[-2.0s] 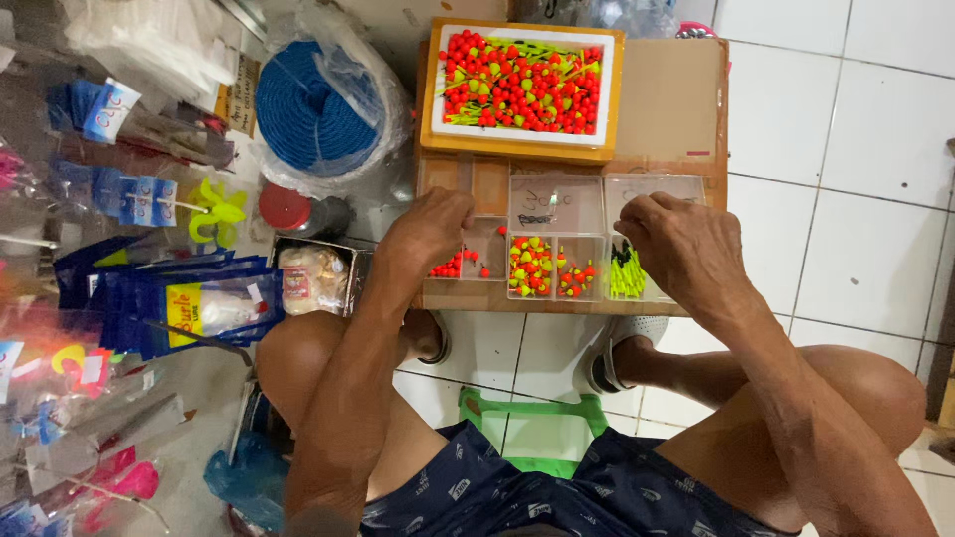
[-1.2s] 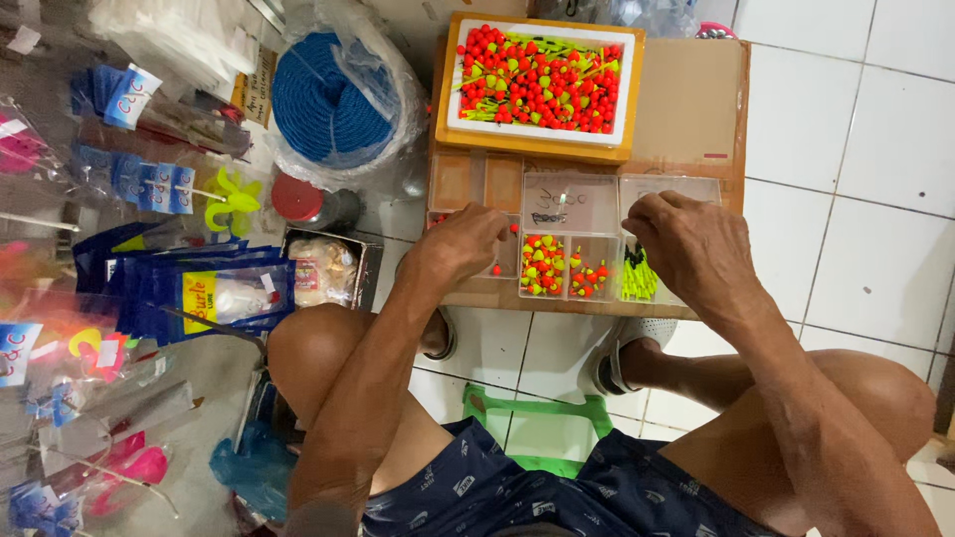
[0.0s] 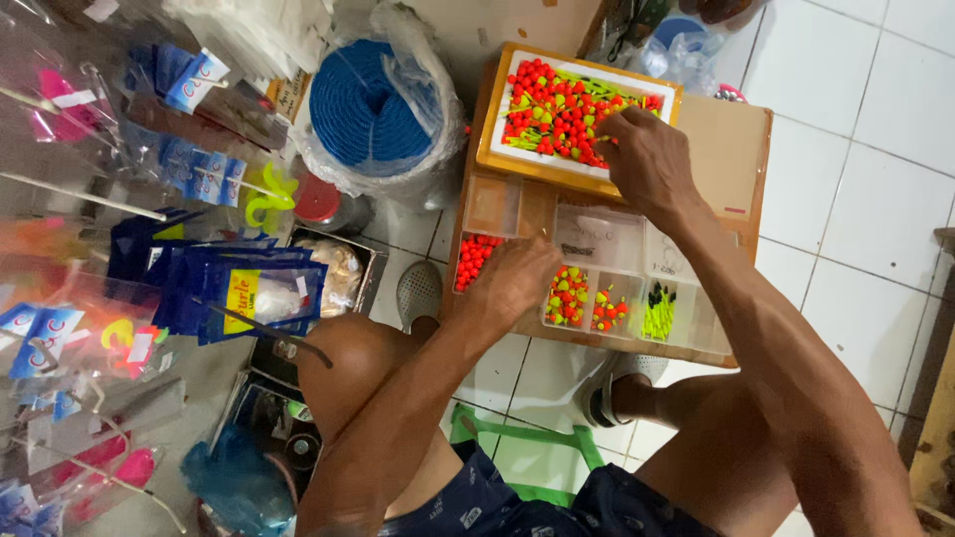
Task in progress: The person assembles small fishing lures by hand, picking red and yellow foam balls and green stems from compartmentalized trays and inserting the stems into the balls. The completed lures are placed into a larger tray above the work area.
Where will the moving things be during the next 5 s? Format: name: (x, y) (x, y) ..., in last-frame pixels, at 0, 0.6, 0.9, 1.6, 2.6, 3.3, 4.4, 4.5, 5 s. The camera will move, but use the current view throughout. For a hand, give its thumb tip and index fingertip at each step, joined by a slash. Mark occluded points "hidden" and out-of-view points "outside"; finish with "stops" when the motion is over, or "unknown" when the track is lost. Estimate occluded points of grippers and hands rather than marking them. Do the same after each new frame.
thin green float stem: hidden hidden hidden hidden hidden (612, 264) (565, 197) (558, 186) (542, 170)
left hand: (546, 272)/(540, 278) (542, 271)/(549, 279) (541, 269)/(549, 275) (539, 272)/(550, 279) (572, 179)/(605, 187) (625, 241)/(633, 248) (568, 180)/(580, 180) (560, 168)/(573, 167) (547, 153)/(559, 148)
right hand: (599, 145)/(599, 140) (508, 115)/(508, 102) (517, 112)/(524, 106) (531, 108)/(532, 107) (585, 217)/(580, 209) (631, 234)/(631, 220) (630, 237)/(616, 241) (616, 245)/(605, 244) (528, 277)/(523, 282)

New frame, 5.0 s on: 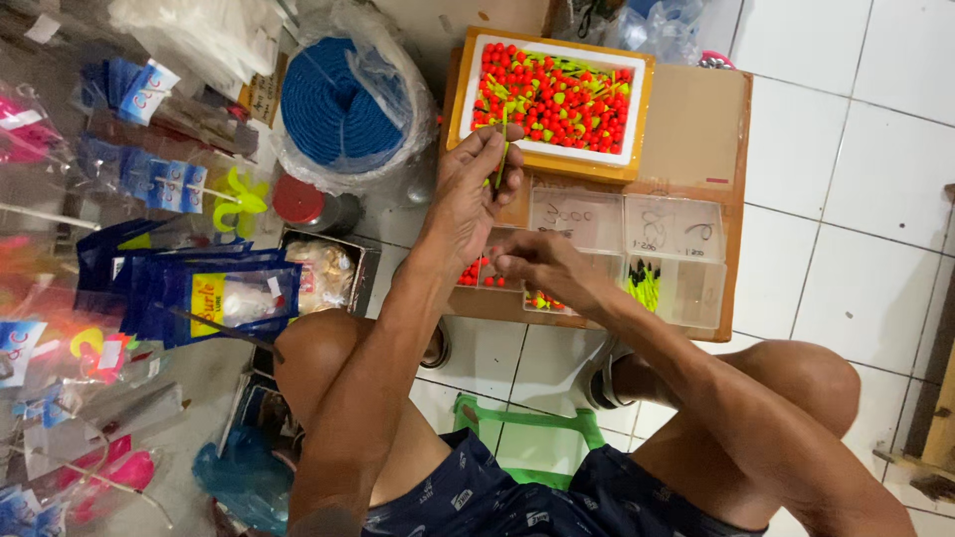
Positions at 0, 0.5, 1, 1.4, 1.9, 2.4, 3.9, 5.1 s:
thin green float stem: (501, 154) (494, 150) (543, 211) (606, 175) (568, 234) hidden hidden hidden
thin green float stem: hidden hidden hidden (556, 212) (560, 238) (564, 240) hidden hidden
yellow and red foam float: hidden hidden hidden hidden hidden hidden (574, 244) (499, 191)
small red foam float: hidden hidden hidden hidden hidden hidden (591, 238) (521, 240)
left hand: (503, 135)/(518, 130) (491, 131)/(508, 127) (554, 183)/(564, 178) (562, 198)/(574, 180) (574, 212)/(584, 197) (572, 219)/(591, 194) (579, 189)/(627, 200) (505, 175)/(522, 142)
right hand: (499, 263)/(497, 268) (481, 251)/(480, 264) (565, 166)/(552, 162) (617, 165)/(614, 154) (580, 222)/(579, 228) (579, 228)/(587, 240) (643, 255)/(642, 243) (553, 241)/(546, 239)

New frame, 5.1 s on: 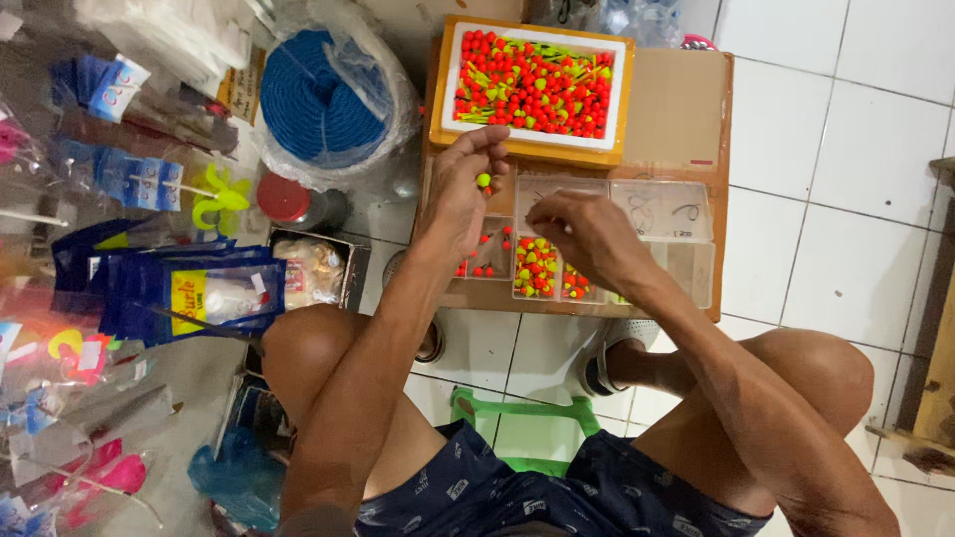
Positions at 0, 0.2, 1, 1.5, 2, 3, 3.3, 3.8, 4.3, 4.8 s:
yellow and red foam float: (483, 180) (485, 174) (542, 206) (577, 226) (597, 258) hidden hidden hidden hidden hidden
left hand: (489, 164)/(505, 130) (493, 158)/(505, 119) (561, 177)/(582, 152) (513, 147)/(532, 128) (553, 176)/(576, 168) (425, 102)/(420, 92) (412, 106)/(419, 104) (410, 102)/(414, 108) (430, 100)/(419, 95) (420, 101)/(413, 100)
right hand: (539, 228)/(531, 226) (523, 230)/(514, 231) (546, 208)/(557, 199) (581, 237)/(576, 225) (607, 266)/(602, 260) (601, 260)/(598, 253) (602, 259)/(599, 253) (607, 257)/(602, 255) (606, 256)/(603, 251) (606, 253)/(604, 245)

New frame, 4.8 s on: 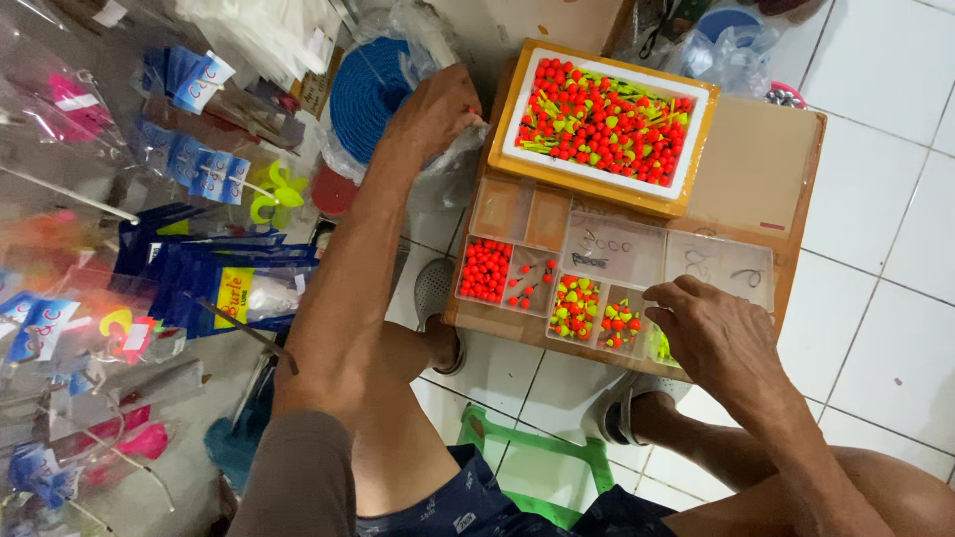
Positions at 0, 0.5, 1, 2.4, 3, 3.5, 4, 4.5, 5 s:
small red foam float: (467, 109) (451, 111) (511, 98) hidden hidden hidden hidden hidden hidden
left hand: (482, 119)/(476, 117) (448, 121)/(461, 112) (513, 105)/(526, 99) (633, 283)/(641, 260) (541, 280)/(540, 278) (542, 279)/(539, 283) (582, 287)/(577, 298) (576, 288)/(585, 303) (562, 289)/(577, 300)
right hand: (652, 307)/(650, 296) (654, 310)/(651, 295) (663, 296)/(663, 280) (626, 284)/(626, 275) (625, 272)/(625, 254) (641, 250)/(641, 237) (643, 195)/(646, 186) (587, 124)/(580, 99) (587, 125)/(581, 117)

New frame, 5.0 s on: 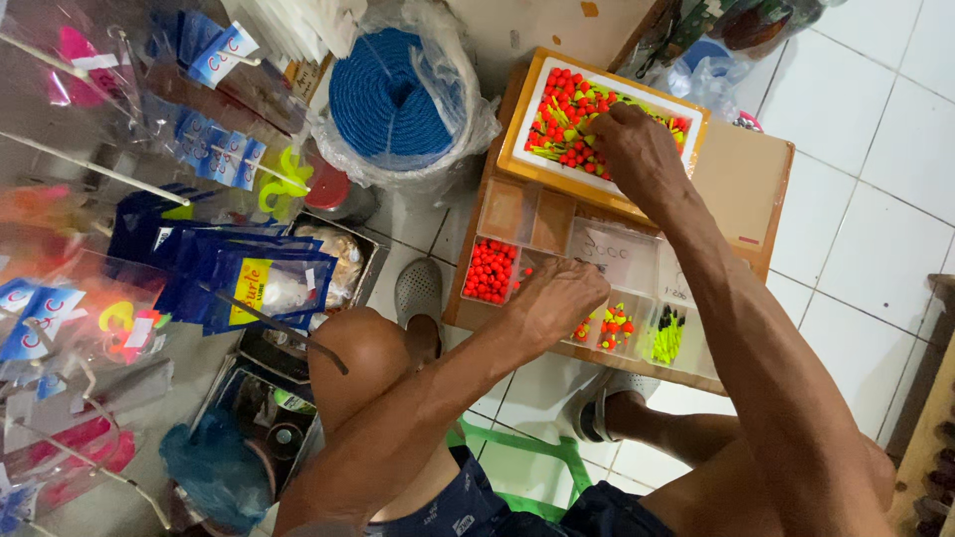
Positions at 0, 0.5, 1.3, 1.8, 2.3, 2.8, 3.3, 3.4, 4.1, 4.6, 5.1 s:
yellow and red foam float: hidden (619, 125) (627, 240) (627, 263) (598, 221) (574, 186) (583, 193) (585, 195) (600, 207) (648, 260) hidden
small red foam float: hidden hidden hidden (667, 271) (639, 269) (559, 281) (559, 287) (558, 288) (562, 281) hidden hidden
left hand: (566, 293)/(580, 304) (593, 288)/(598, 278) (627, 219)/(644, 214) (623, 245)/(645, 245) (594, 199)/(614, 204) (571, 164)/(582, 173) (575, 174)/(595, 175) (578, 175)/(599, 177) (595, 186)/(615, 191) (653, 236)/(669, 242) (655, 249)/(671, 244)
right hand: (596, 136)/(590, 128) (624, 132)/(627, 116) (632, 248)/(627, 235) (662, 278)/(655, 252) (644, 272)/(629, 263) (561, 288)/(555, 279) (566, 288)/(552, 283) (565, 288)/(550, 283) (579, 282)/(563, 278) (649, 275)/(640, 274) (663, 315)/(661, 315)

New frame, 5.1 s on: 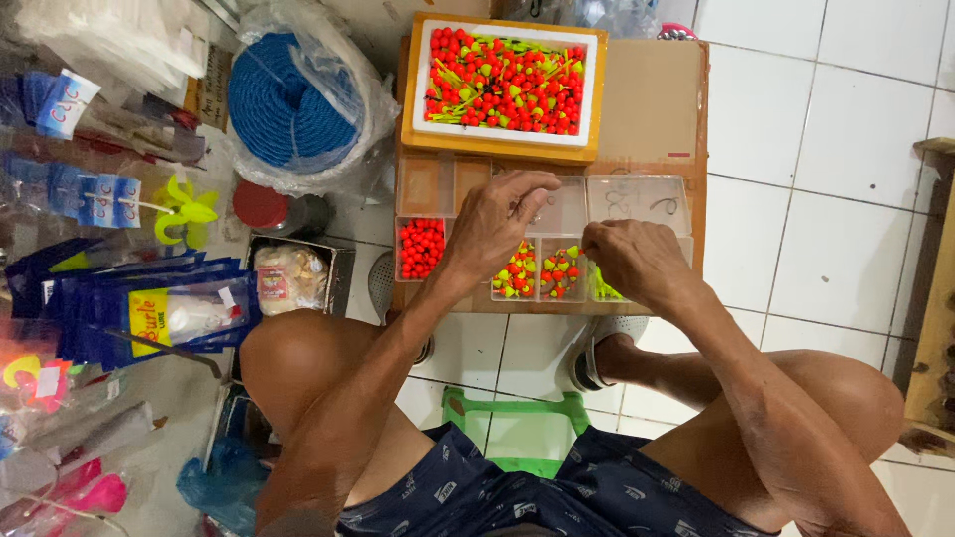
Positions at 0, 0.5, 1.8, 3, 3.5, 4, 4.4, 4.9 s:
small red foam float: hidden hidden (466, 160) (483, 168) (513, 224) (451, 238) (447, 238) hidden
left hand: (544, 189)/(562, 180) (538, 235)/(551, 234) (523, 262)/(535, 269) (512, 258)/(516, 267) (478, 234)/(487, 247) (573, 358)/(573, 372) (567, 362)/(569, 377) (566, 361)/(584, 361)
right hand: (593, 252)/(593, 252) (573, 209)/(572, 204) (482, 100)/(475, 95) (488, 166)/(493, 166) (511, 231)/(508, 236) (452, 240)/(449, 233) (473, 207)/(470, 215) (461, 76)/(456, 62)

